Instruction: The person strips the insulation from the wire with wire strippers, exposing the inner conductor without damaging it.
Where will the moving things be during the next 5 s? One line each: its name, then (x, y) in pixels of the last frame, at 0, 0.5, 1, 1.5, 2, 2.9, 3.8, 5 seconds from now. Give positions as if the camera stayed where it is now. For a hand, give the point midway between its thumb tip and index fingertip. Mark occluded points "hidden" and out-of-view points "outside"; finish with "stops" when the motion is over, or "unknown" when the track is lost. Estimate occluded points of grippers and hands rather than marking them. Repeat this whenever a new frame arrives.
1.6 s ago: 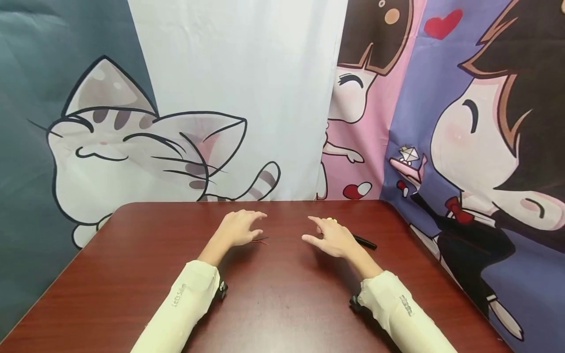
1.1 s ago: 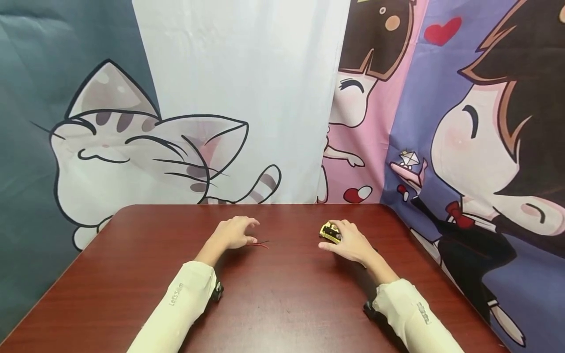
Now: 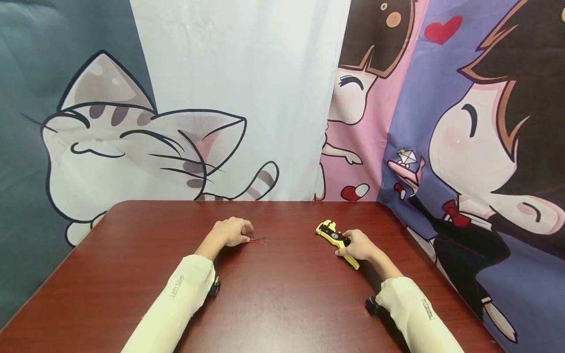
yellow and black wire stripper: (338, 239) (335, 235) (329, 232) (321, 231) (317, 222) (313, 223) (310, 220) (308, 224)
left hand: (249, 237) (246, 241) (244, 242) (255, 233) (262, 228) (272, 224) (273, 218) (277, 223)
right hand: (339, 246) (337, 241) (331, 236) (323, 240) (314, 238) (307, 235) (303, 240) (304, 243)

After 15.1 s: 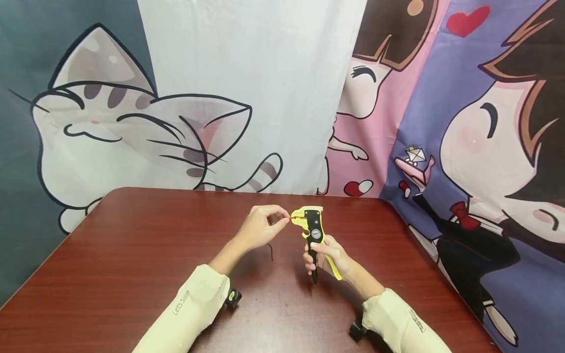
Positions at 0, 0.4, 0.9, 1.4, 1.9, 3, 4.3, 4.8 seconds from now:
left hand: (288, 220) (289, 220) (289, 221) (289, 222) (288, 221) (278, 220) (283, 217) (281, 211)
right hand: (309, 250) (308, 251) (308, 253) (308, 254) (308, 255) (304, 253) (310, 245) (306, 232)

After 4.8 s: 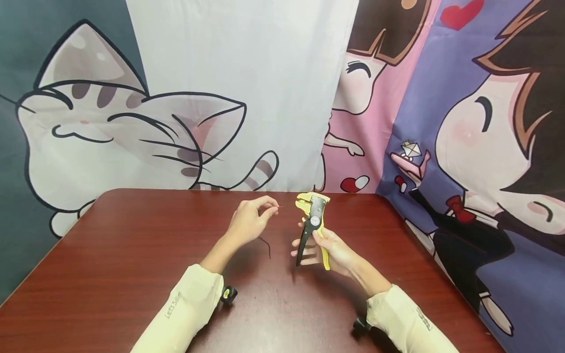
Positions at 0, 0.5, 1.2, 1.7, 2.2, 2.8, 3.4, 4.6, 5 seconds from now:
left hand: (278, 210) (280, 209) (282, 209) (282, 211) (284, 213) (286, 215) stops
right hand: (304, 230) (299, 242) (300, 246) (301, 248) (300, 250) (303, 253) (303, 251) (304, 258) (302, 257)

